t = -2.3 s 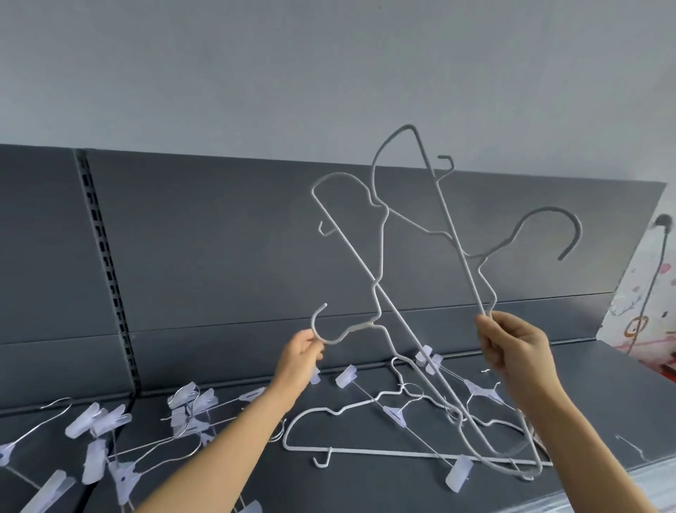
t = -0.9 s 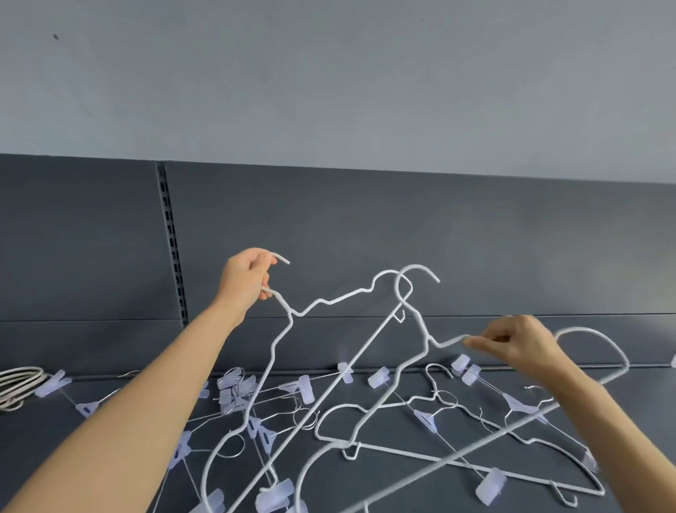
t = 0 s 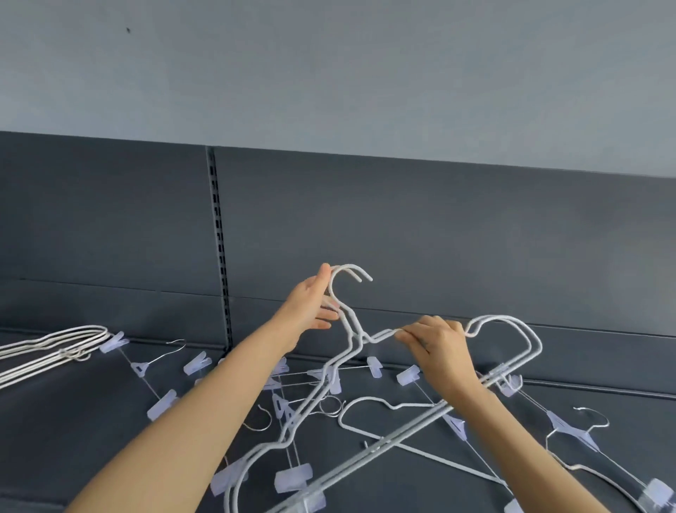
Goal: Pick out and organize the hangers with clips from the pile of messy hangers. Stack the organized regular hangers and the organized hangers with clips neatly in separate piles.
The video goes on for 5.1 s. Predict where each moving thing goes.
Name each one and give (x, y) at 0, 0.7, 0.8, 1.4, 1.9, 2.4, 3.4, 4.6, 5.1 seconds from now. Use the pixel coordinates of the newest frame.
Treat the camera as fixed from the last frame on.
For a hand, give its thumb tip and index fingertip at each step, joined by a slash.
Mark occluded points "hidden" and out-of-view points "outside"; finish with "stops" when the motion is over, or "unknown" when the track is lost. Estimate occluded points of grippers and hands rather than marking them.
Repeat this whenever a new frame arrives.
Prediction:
white wire hanger: (364, 386) (238, 371) (210, 367) outside outside outside hidden hidden hidden
white wire hanger: (386, 391) (246, 373) (218, 369) outside outside outside hidden hidden hidden
stack of beige hangers: (42, 354) (42, 354) (42, 354) (42, 354) (42, 354) (42, 354) outside (76, 347) (76, 347)
left hand: (328, 264)/(339, 280) (188, 454)/(179, 338) (155, 439)/(147, 334) outside outside outside outside (248, 412)/(257, 400) (351, 413)/(356, 397)
right hand: (400, 328)/(397, 337) (271, 312)/(283, 333) (248, 311)/(260, 335) outside outside outside (2, 364)/(21, 349) (313, 462)/(335, 426) (423, 462)/(443, 432)

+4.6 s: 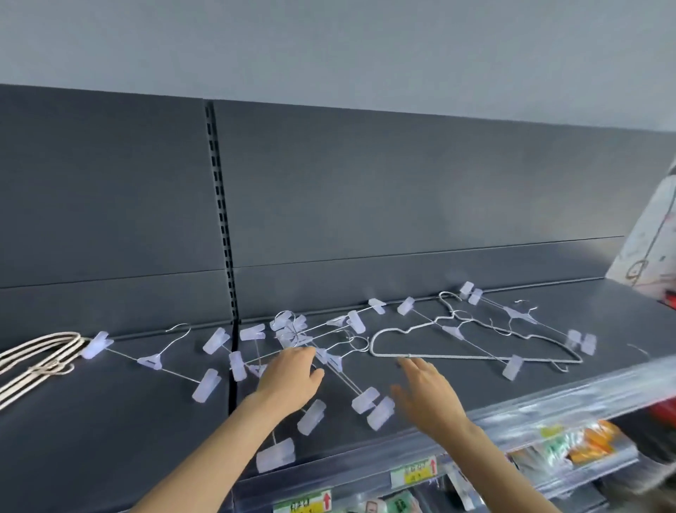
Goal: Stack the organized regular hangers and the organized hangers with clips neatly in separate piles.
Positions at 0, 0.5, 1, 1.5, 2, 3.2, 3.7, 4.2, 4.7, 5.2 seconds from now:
white wire hanger: (470, 342) (470, 342) (482, 322) (487, 319) (463, 327) (411, 317) (391, 312) (284, 335) outside outside
metal hanger with translucent clips: (453, 331) (453, 331) (453, 331) (480, 307) (473, 317) (473, 317) hidden hidden hidden hidden
left hand: (318, 360)/(315, 351) (392, 340)/(387, 328) (429, 364)/(402, 319) (426, 355)/(405, 333) (408, 355)/(380, 334) (337, 369)/(314, 329) (313, 369)/(297, 322) (192, 398)/(180, 372) outside outside
right hand: (391, 379)/(394, 349) (458, 357)/(462, 333) (485, 352)/(489, 355) (516, 323)/(511, 327) (487, 331)/(494, 322) (493, 324)/(498, 328) (411, 313)/(413, 304) (329, 358)/(315, 297) (135, 381)/(117, 315) outside

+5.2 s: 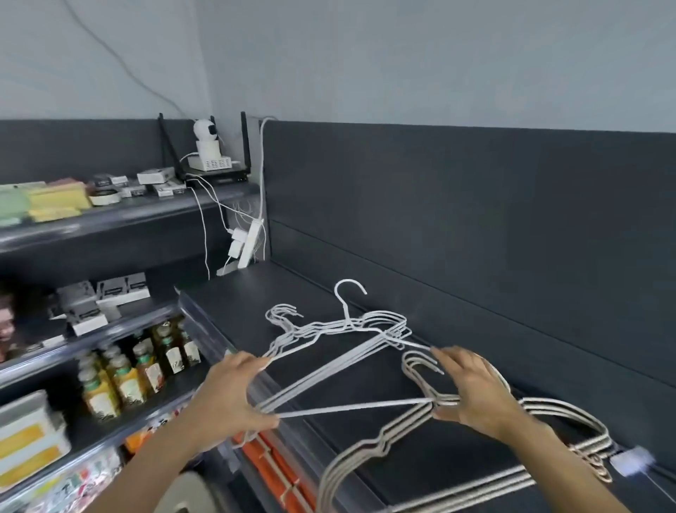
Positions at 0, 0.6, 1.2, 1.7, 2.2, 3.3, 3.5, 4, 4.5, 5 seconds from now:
white wire hanger: (351, 370) (306, 354) hidden hidden hidden hidden hidden hidden hidden hidden
stack of white wire hangers: (312, 360) (312, 360) (302, 365) (308, 368) (313, 370) (326, 297) (330, 301) (336, 303) (333, 304) (313, 288)
left hand: (280, 419)/(272, 349) (279, 384)/(249, 372) (258, 359)/(248, 361) (289, 346)/(270, 346) (274, 346)/(277, 344) (299, 262)/(306, 258) (304, 267)/(306, 252) (313, 269)/(319, 252) (303, 268)/(314, 252) (285, 253)/(297, 251)
right hand: (425, 405)/(427, 338) (401, 376)/(403, 348) (377, 366)/(379, 338) (331, 336)/(337, 316) (321, 329)/(330, 313) (338, 279)/(343, 275) (341, 281)/(355, 268) (339, 280)/(359, 266) (351, 308)/(354, 287) (313, 301)/(315, 280)

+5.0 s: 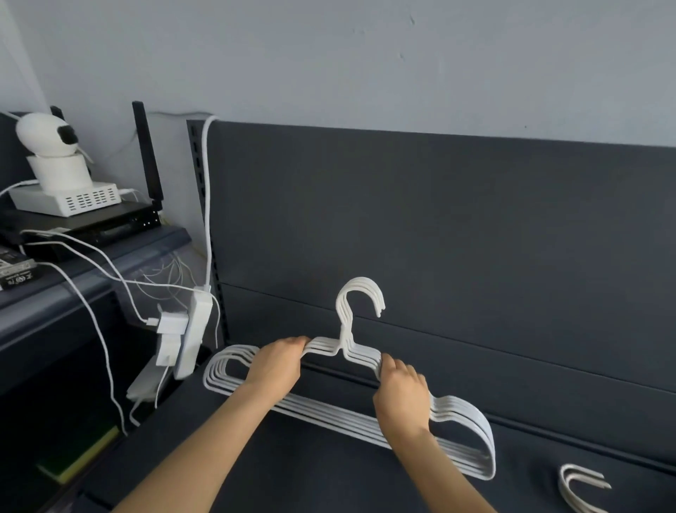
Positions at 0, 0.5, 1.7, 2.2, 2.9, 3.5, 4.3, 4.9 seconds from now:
stack of white wire hangers: (343, 389) (326, 380) (313, 377) (324, 380) stops
stack of beige hangers: (583, 489) (583, 489) (583, 489) (583, 489) outside outside outside outside
left hand: (293, 350)/(308, 340) (287, 337)/(293, 313) (408, 423)/(405, 392) outside outside (629, 485)/(626, 480) outside (639, 491)/(628, 468)
right hand: (386, 431)/(377, 394) (357, 399)/(365, 358) (483, 461)/(497, 406) outside outside outside outside outside

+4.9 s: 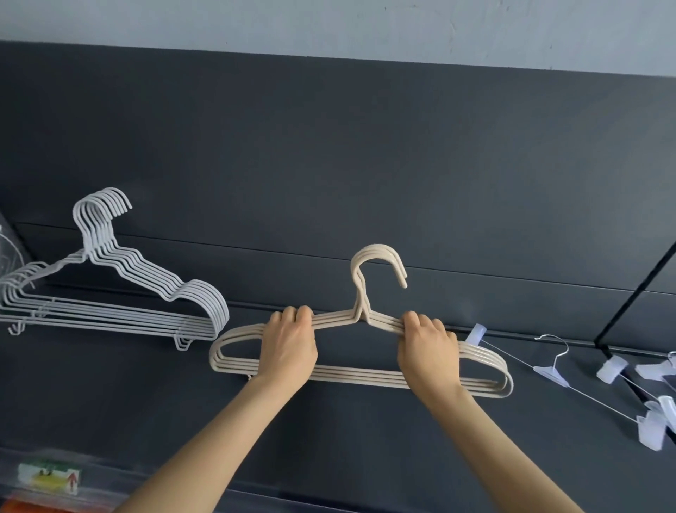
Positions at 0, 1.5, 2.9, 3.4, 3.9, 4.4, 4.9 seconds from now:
stack of beige hangers: (359, 351) (191, 354) (141, 342) (134, 342) (97, 333) (112, 336) (112, 336)
left hand: (304, 323)/(307, 312) (69, 327)/(86, 321) (35, 302)/(48, 282) (30, 322)/(35, 293) (114, 355)/(124, 337) (310, 427)/(316, 399) (484, 425)/(481, 406)
right hand: (413, 345)/(411, 340) (225, 329)/(224, 334) (144, 308)/(143, 291) (137, 323)/(143, 295) (182, 419)/(206, 377) (381, 473)/(403, 424) (608, 504)/(619, 470)

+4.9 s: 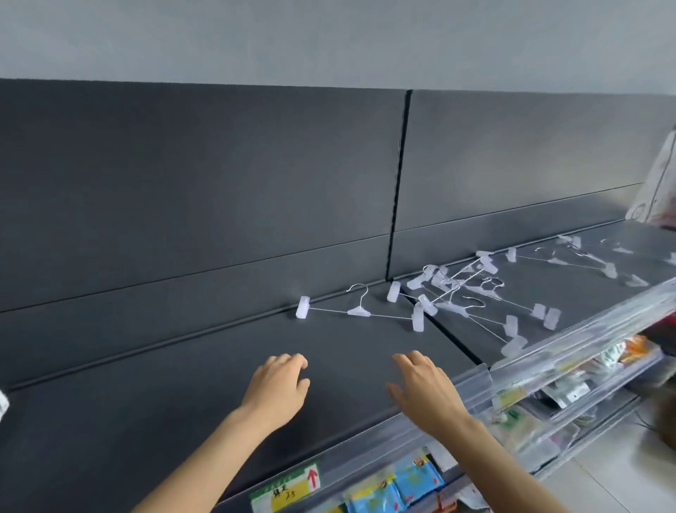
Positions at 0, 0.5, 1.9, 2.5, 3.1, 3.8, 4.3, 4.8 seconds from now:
metal hanger with translucent clips: (359, 312) (360, 312) (368, 317) (325, 344) (367, 352) (300, 357) (154, 434) (150, 438)
metal hanger with translucent clips: (462, 312) (462, 312) (473, 293) (374, 327) (377, 330) (311, 333) (167, 401) (162, 404)
metal hanger with translucent clips: (449, 306) (449, 306) (449, 306) (449, 306) (449, 304) (403, 288) (244, 349) (212, 360)
left hand: (306, 369)/(305, 355) (361, 305)/(364, 307) (373, 288)/(383, 291) (327, 314)/(341, 316) (364, 317)/(371, 318) (301, 310)/(307, 321) (151, 379)/(155, 385) (152, 378)/(152, 383)
right hand: (386, 375)/(391, 351) (461, 314)/(464, 317) (467, 295)/(467, 292) (381, 315)/(382, 322) (449, 302)/(456, 305) (418, 297)/(402, 291) (248, 346)/(237, 342) (220, 356)/(208, 353)

